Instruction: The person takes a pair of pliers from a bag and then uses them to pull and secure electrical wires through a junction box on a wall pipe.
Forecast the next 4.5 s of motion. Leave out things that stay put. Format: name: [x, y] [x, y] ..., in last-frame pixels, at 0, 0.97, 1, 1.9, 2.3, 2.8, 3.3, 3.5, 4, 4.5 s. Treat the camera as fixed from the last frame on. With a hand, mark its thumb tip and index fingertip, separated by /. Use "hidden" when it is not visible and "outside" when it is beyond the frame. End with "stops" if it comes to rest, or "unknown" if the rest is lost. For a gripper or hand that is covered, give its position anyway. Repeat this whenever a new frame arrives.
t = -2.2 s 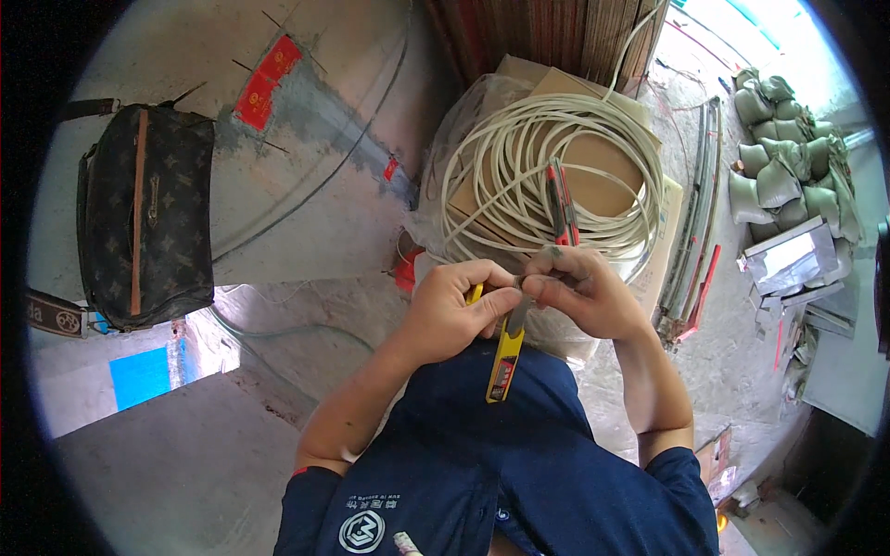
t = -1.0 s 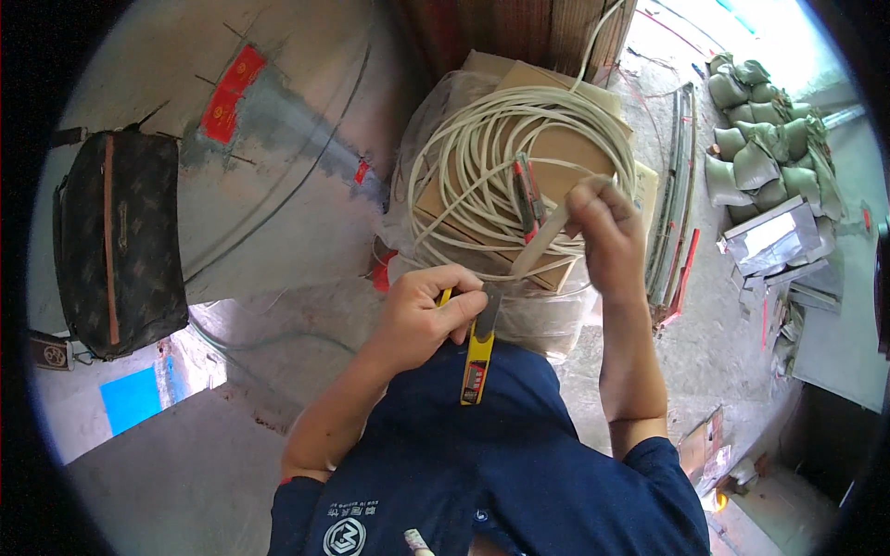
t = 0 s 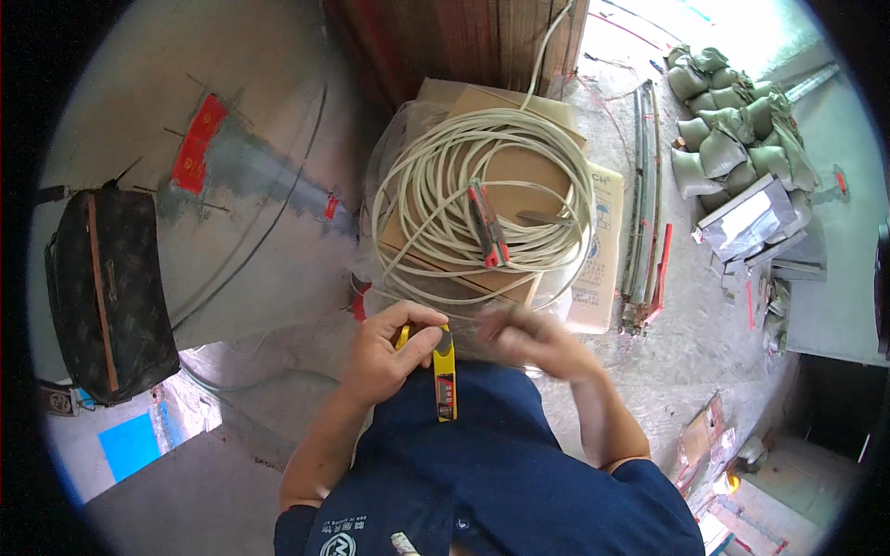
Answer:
yellow blade case: [445, 378] [384, 325] [383, 326] [372, 326] [352, 307] [101, 277] hidden hidden hidden hidden
brown patterned shoulder bag: [111, 295] [111, 295] [111, 295] [111, 295] [111, 295] [102, 310] [100, 316] [89, 329] [102, 320] [103, 318]
left hand: [435, 332]/[444, 320] [357, 294]/[360, 280] [355, 295]/[360, 282] [347, 306]/[350, 294] [349, 307]/[331, 277] [153, 357]/[116, 347] [146, 370]/[118, 362] [129, 369]/[105, 365] [103, 257]/[106, 250] [91, 263]/[92, 260]
right hand: [506, 338]/[490, 323] [410, 357]/[421, 352] [408, 356]/[420, 351] [396, 347]/[410, 351] [377, 338]/[376, 322] [122, 297]/[107, 267] [117, 287]/[115, 288] [119, 222]/[115, 212] [100, 244]/[130, 219] [105, 235]/[124, 217]

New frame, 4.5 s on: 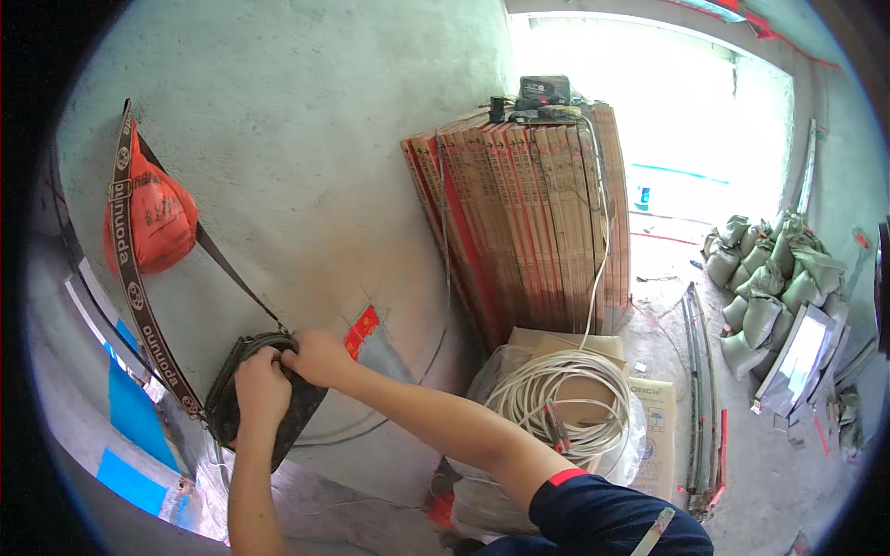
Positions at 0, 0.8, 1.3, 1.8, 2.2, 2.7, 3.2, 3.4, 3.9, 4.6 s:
steel snap-off blade: [597, 421] [597, 421] [597, 421] [597, 421] [597, 421] [597, 421] [597, 421] [597, 421] [596, 419] [529, 475]
red and black utility knife: [556, 427] [556, 427] [559, 427] [517, 450] [502, 459] [494, 430] [493, 442] [487, 453] [484, 471] [479, 463]
brown patterned shoulder bag: [267, 396] [287, 381] stops
small black knife slider: hidden hidden hidden hidden hidden hidden hidden [631, 449] [603, 456] [558, 464]
left hand: [279, 360]/[280, 358] [242, 406]/[237, 404] [434, 474]/[430, 478] [498, 433]/[523, 435] [481, 433]/[503, 439] [475, 402]/[500, 412] [481, 410]/[501, 422] [475, 421]/[494, 435] [473, 443]/[494, 454] [497, 445]/[493, 450]
right hand: [290, 351]/[305, 350] [337, 358]/[356, 353] [560, 435]/[581, 426] [520, 466]/[518, 462] [512, 470]/[502, 466] [585, 502]/[571, 495] [620, 513]/[613, 510] [621, 442]/[619, 441] [605, 420]/[610, 415] [553, 466]/[546, 450]

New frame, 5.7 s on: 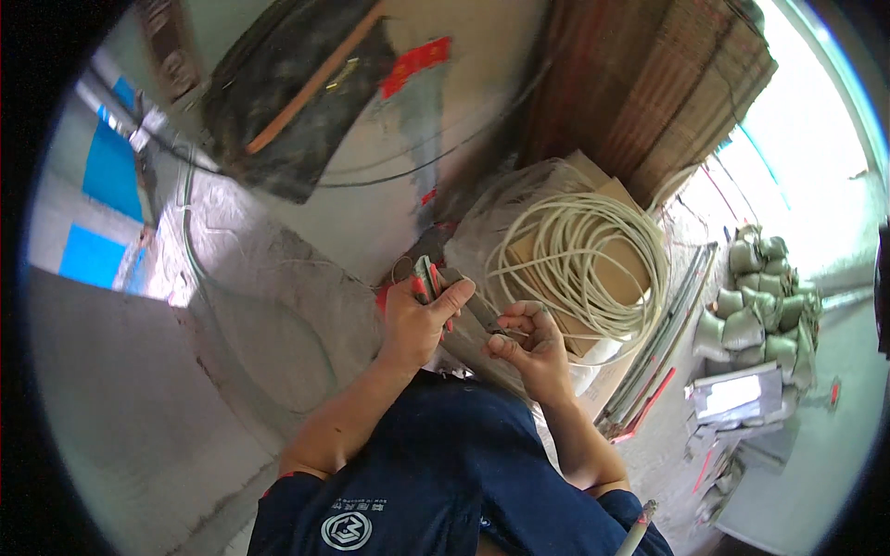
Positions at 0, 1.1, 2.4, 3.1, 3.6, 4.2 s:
steel snap-off blade: [477, 309] [169, 354] [115, 259] [104, 243] [106, 194] [118, 152]
red and black utility knife: [432, 289] [156, 373] [112, 277] [99, 260] [99, 208] [110, 166]
small black knife slider: [501, 331] [193, 350] [138, 250] [114, 236] [116, 189] [127, 149]
left hand: [466, 284]/[453, 298] [154, 353]/[164, 358] [110, 263]/[114, 269] [99, 246]/[103, 252] [101, 196]/[104, 201] [113, 155]/[115, 158]
right hand: [491, 341]/[505, 312] [194, 352]/[194, 336] [139, 246]/[140, 246] [114, 234]/[115, 233] [116, 186]/[119, 186] [128, 146]/[129, 145]

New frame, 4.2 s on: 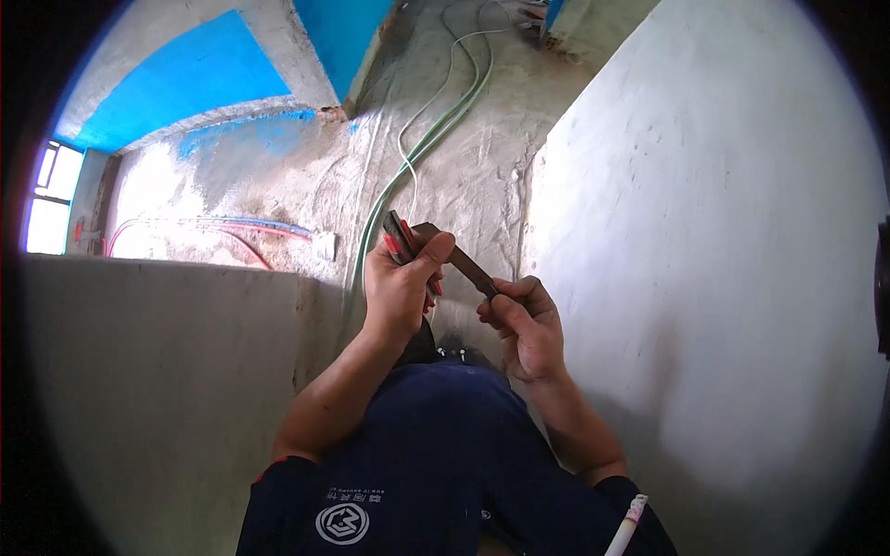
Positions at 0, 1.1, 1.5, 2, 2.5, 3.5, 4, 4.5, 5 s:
steel snap-off blade: [463, 261] [438, 29] outside outside outside [659, 14] [719, 81] [770, 173] [795, 238]
red and black utility knife: [409, 253] [406, 26] outside outside outside [658, 13] [710, 73] [765, 164] [792, 234]
small black knife slider: [492, 293] [451, 41] [483, 7] outside outside hidden hidden hidden hidden
left hand: [444, 235]/[439, 252] [424, 14]/[425, 28] outside outside outside [662, 6]/[664, 16] [720, 74]/[715, 79] [755, 164]/[748, 169] [771, 204]/[770, 204]
right hand: [501, 300]/[503, 289] [457, 35]/[459, 39] outside outside outside [651, 12]/[647, 17] [706, 67]/[699, 71] [765, 157]/[759, 158] [789, 227]/[793, 239]

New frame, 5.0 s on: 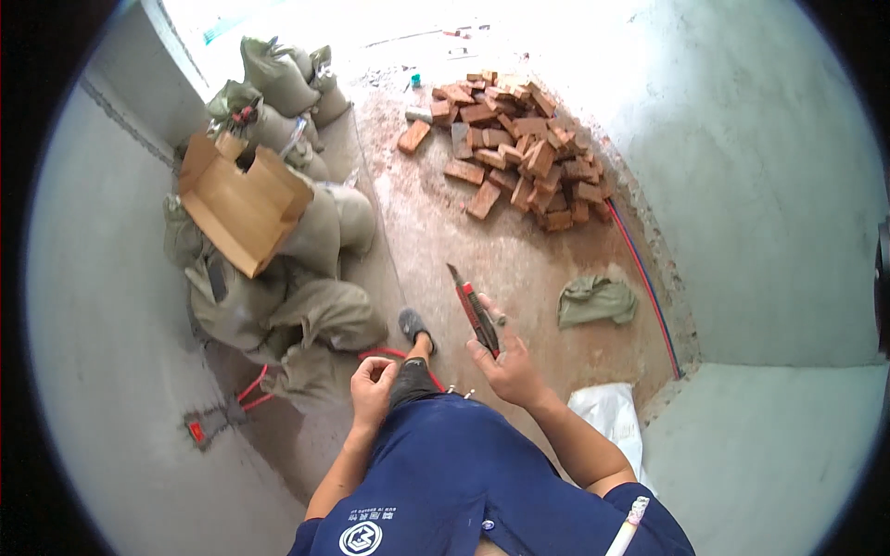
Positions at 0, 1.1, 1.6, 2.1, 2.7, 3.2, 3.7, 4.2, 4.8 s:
steel snap-off blade: [456, 277] hidden outside outside outside [219, 0] [179, 16] [153, 31] [148, 39]
red and black utility knife: [477, 316] [400, 32] outside outside outside outside [188, 9] [160, 25] [150, 38]
left hand: [395, 364]/[395, 365] [358, 25]/[358, 30] [294, 9]/[293, 10] [310, 48]/[312, 53] [247, 31]/[247, 34] [211, 40]/[215, 39] [147, 51]/[145, 60] stops
right hand: [474, 347]/[486, 305] [402, 32]/[409, 30] outside outside outside outside [187, 8]/[187, 11] [160, 23]/[159, 29] [151, 36]/[148, 43]

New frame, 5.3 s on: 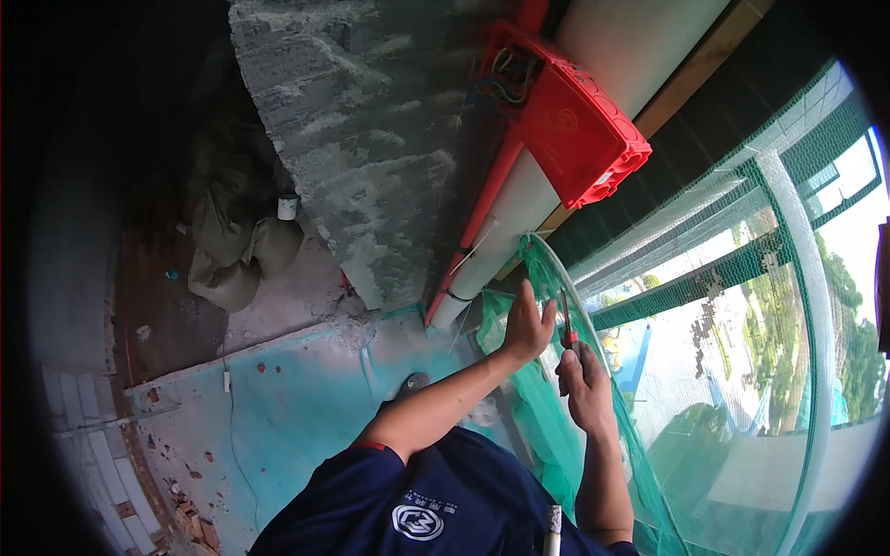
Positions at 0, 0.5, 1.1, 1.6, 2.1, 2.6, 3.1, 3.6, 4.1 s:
steel snap-off blade: [566, 311] [549, 311] hidden hidden [533, 297] [523, 315] hidden hidden hidden
red and black utility knife: [572, 350] [556, 351] [576, 287] [576, 257] [565, 301] [543, 331] [508, 308] [504, 301] [498, 300]
green safety net: [556, 403] [550, 404] [577, 393] [585, 393] [562, 423] [567, 422] [558, 431] [574, 434] [565, 441]
left hand: [554, 303]/[531, 280] [552, 329]/[533, 292] [541, 256]/[538, 264] [540, 257]/[541, 257] [526, 352]/[524, 340] [503, 313]/[484, 311] [486, 318]/[488, 323] stops
right hand: [567, 355]/[566, 346] [553, 351]/[549, 347] [577, 296]/[584, 278] [578, 262]/[587, 256] [569, 310]/[572, 303] [541, 338]/[546, 338] [504, 307]/[515, 308] [500, 302]/[513, 306] [501, 307]/[507, 305]

